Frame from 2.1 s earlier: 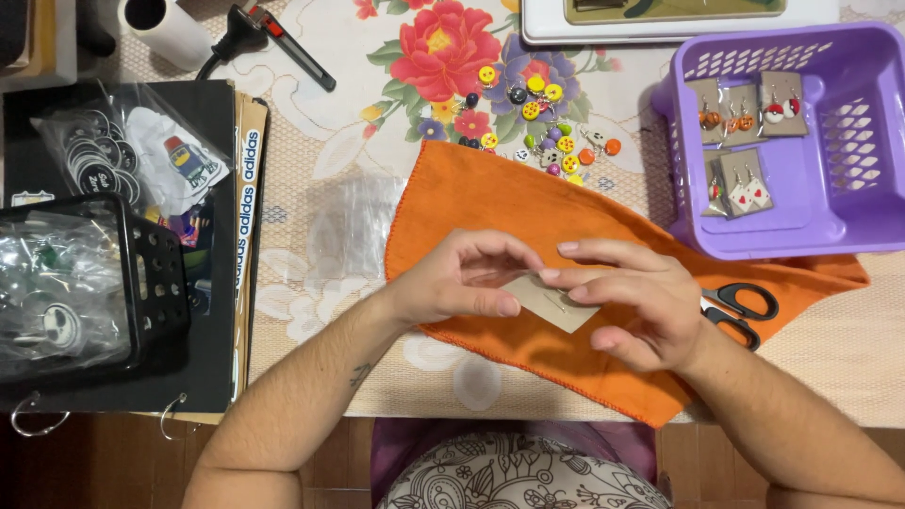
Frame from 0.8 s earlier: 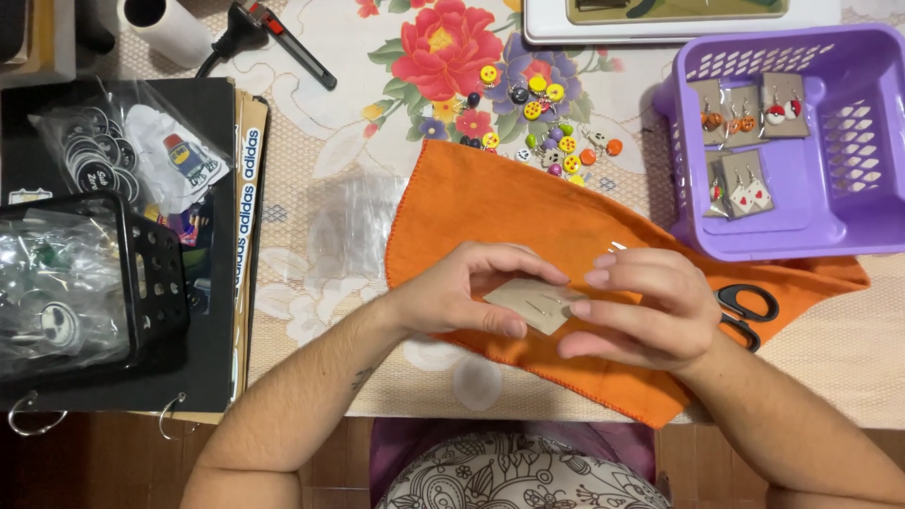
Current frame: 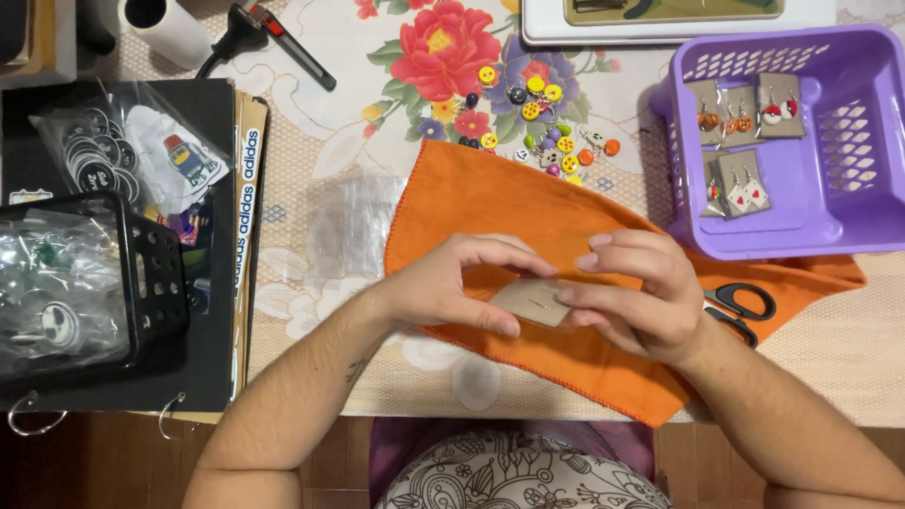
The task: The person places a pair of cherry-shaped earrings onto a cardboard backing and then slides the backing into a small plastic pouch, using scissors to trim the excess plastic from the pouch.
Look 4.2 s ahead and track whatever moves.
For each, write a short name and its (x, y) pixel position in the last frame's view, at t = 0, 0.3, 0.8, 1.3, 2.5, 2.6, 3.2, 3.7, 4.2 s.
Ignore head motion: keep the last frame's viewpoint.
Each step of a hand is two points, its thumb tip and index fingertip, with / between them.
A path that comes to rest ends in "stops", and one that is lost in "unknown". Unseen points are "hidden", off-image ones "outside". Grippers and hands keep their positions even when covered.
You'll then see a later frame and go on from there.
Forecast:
cardboard card with red cherry earrings in clear pouch: (534, 301) (534, 289) (549, 238) (545, 248) (530, 252) (530, 252) (532, 252) (537, 241) (520, 229)
left hand: (520, 336)/(553, 270) (526, 334)/(557, 263) (523, 260)/(525, 251) (526, 265)/(531, 248) (514, 239)/(522, 228) (520, 240)/(528, 228) (508, 227)/(507, 211) (517, 243)/(529, 223) (495, 221)/(496, 210)
right hand: (574, 311)/(570, 295) (578, 295)/(572, 280) (597, 226)/(591, 226) (584, 231)/(582, 224) (564, 256)/(584, 213) (552, 262)/(569, 219) (568, 234)/(590, 231) (550, 242)/(559, 214) (568, 241)/(572, 225)

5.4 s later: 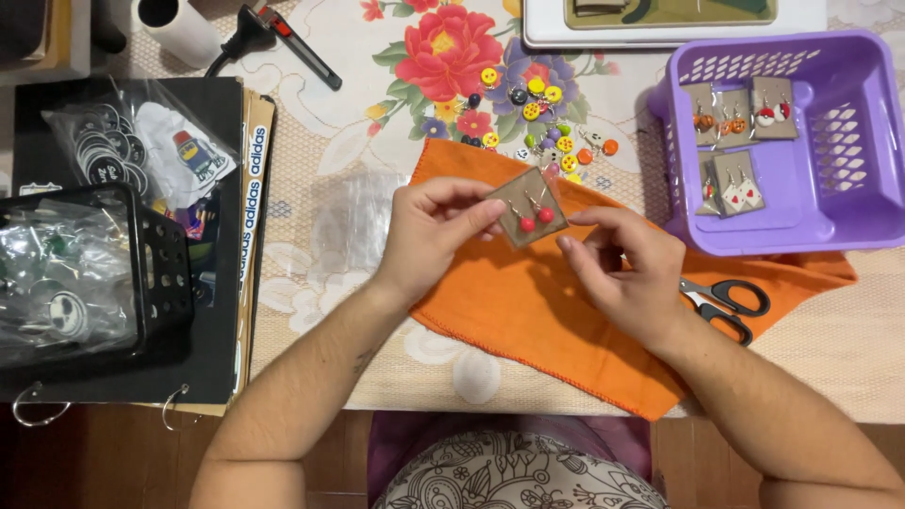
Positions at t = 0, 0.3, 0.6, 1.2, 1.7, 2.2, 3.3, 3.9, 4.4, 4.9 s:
cardboard card with red cherry earrings in clear pouch: (527, 208) (559, 204) (584, 202) (531, 246) (539, 236) (568, 224) stops
left hand: (500, 206)/(499, 192) (525, 195)/(526, 180) (546, 192)/(547, 180) (513, 229)/(506, 237) (516, 220)/(517, 210) (565, 178)/(572, 178) (662, 138)/(671, 142) (709, 233)/(710, 223) (711, 231)/(701, 250) (697, 236)/(695, 246)
right hand: (567, 238)/(572, 217) (580, 239)/(601, 216) (590, 238)/(615, 211) (707, 149)/(705, 154) (718, 194)/(706, 201) (785, 183)/(782, 191) (875, 136)/(877, 135) outside (885, 242)/(877, 230) (854, 265)/(849, 257)

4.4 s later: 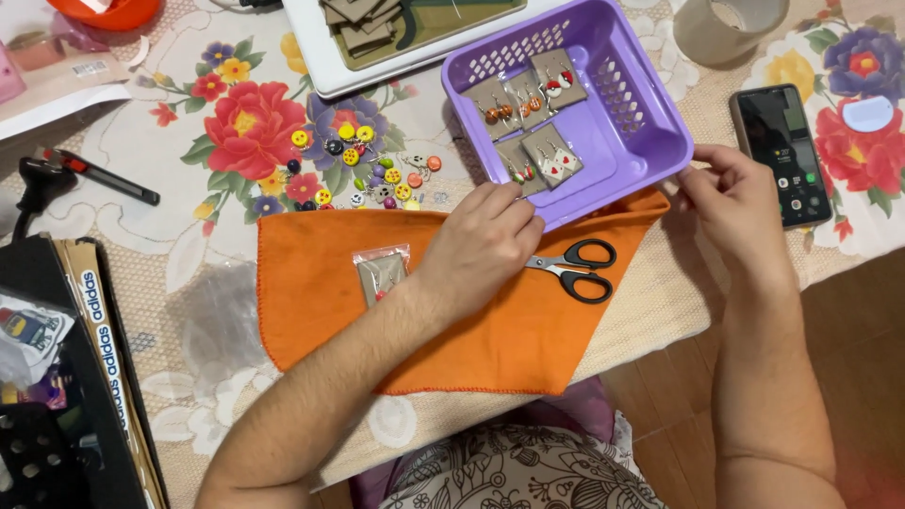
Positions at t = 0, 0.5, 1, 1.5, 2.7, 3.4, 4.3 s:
left hand: (520, 217)/(520, 236) (517, 222)/(517, 233) (483, 220)/(487, 223) (481, 222)/(485, 220) (478, 223)/(488, 220) (482, 221)/(486, 218) (488, 214)/(487, 218)
right hand: (675, 165)/(669, 155) (663, 192)/(657, 187) (704, 150)/(701, 148) (627, 45)/(616, 38) (647, 51)/(626, 30) (622, 53)/(621, 57) (623, 59)/(632, 62)

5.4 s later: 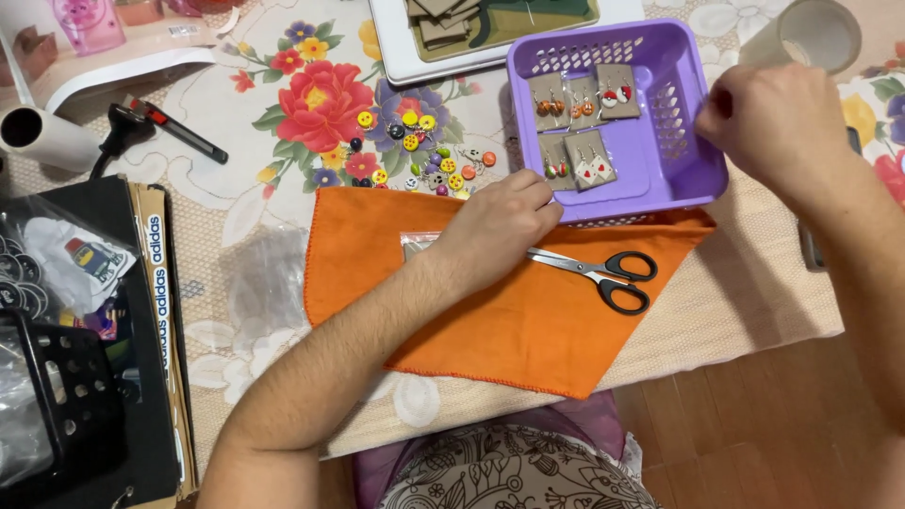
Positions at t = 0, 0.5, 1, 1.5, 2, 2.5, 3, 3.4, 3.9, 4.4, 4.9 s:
black-handled scissors: (591, 271) (591, 271) (591, 271) (591, 271) (591, 271) (584, 273) (577, 274) (591, 276) (646, 303) (548, 303) (545, 301)
strip of clear adhesive tape: (696, 99) (718, 115) (684, 160) (557, 250) (509, 266) (509, 272) (502, 258) (500, 260) (500, 261) (497, 257) (495, 250)
left hand: (538, 214)/(538, 222) (541, 215)/(537, 224) (578, 247)/(580, 185) (537, 263)/(536, 266) (489, 270)/(502, 261) (495, 290)/(501, 269) (481, 261)/(493, 256) (474, 263)/(506, 271) (473, 266)/(499, 268) (469, 263)/(489, 264) (471, 253)/(487, 256)
right hand: (720, 106)/(739, 113) (736, 101)/(727, 114) (703, 151)/(702, 160) (587, 251)/(593, 256) (521, 274)/(523, 265) (519, 272)/(527, 277) (588, 295)/(585, 278) (627, 308)/(601, 270) (611, 366)/(627, 308) (508, 376)/(528, 320) (510, 373)/(527, 320)

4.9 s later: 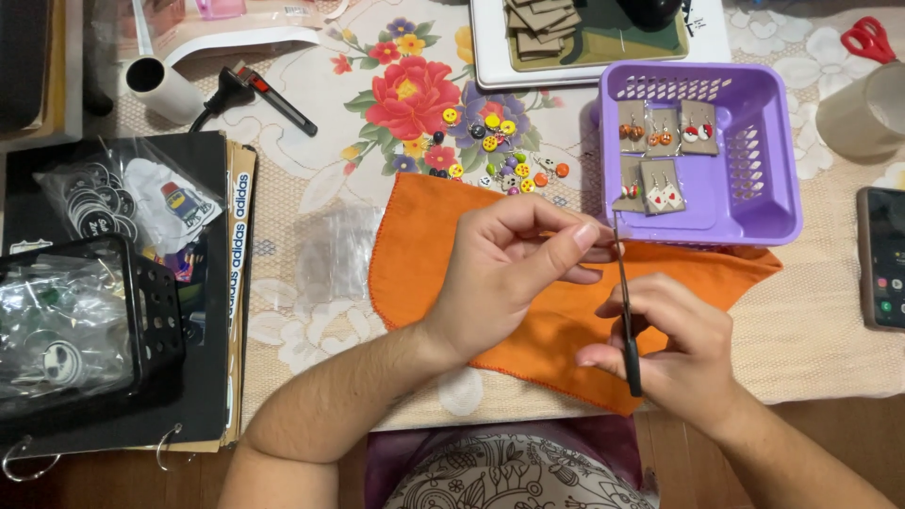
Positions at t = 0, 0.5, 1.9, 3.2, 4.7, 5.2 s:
cardboard card with red cherry earrings in clear pouch: (505, 266) (505, 266) (505, 266) (505, 266) (490, 262) (489, 256)
black-handled scissors: (625, 300) (625, 297) (725, 232) (651, 301) (625, 287) (625, 287)
strip of clear adhesive tape: (609, 235) (607, 230) (608, 158) (592, 197) stops
left hand: (589, 233)/(598, 240) (585, 230)/(590, 237) (607, 195)/(615, 180) (592, 242)/(585, 248) (474, 247)/(477, 239) (527, 317)/(519, 293)
right hand: (583, 363)/(605, 315) (584, 358)/(611, 318) (661, 253)/(682, 247) (651, 306)/(659, 301) (519, 312)/(517, 314) (526, 307)/(520, 300)

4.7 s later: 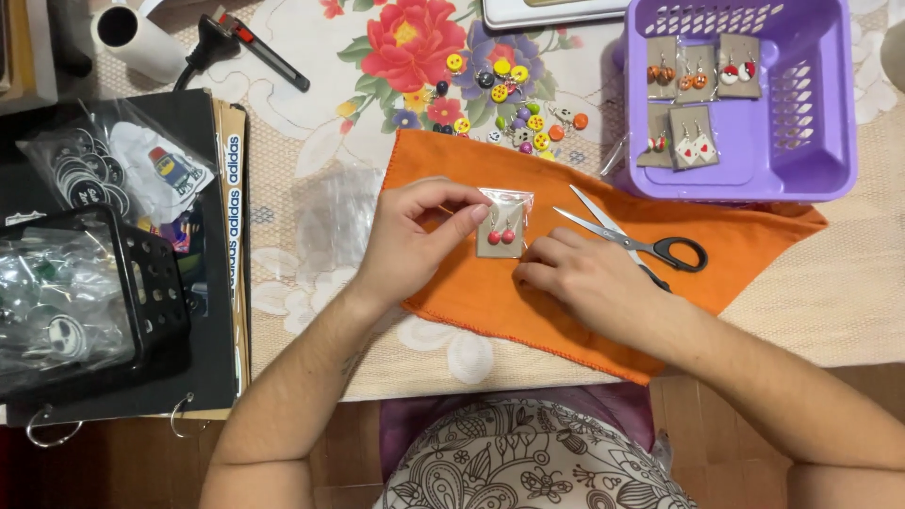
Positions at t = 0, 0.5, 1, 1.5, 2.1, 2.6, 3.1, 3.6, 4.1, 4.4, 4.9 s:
cardboard card with red cherry earrings in clear pouch: (502, 225) (501, 218) (501, 218) (501, 218) (505, 226) (507, 233) (510, 205) (529, 206) (531, 210) (530, 214) (524, 227)
left hand: (484, 209)/(488, 200) (542, 283)/(534, 258) (537, 274)/(533, 253) (528, 266)/(529, 254) (494, 225)/(486, 190) (497, 228)/(493, 203) (482, 192)/(481, 190) (495, 225)/(490, 198) (504, 232)/(502, 203) (512, 236)/(502, 194) (518, 242)/(510, 202)
right hand: (533, 278)/(531, 280) (541, 273)/(535, 265) (551, 264)/(536, 257) (543, 258)/(536, 248) (541, 225)/(536, 188) (527, 228)/(528, 166) (513, 252)/(526, 158) (543, 215)/(586, 130) (536, 226)/(591, 148) (537, 227)/(588, 148) (526, 237)/(563, 164)

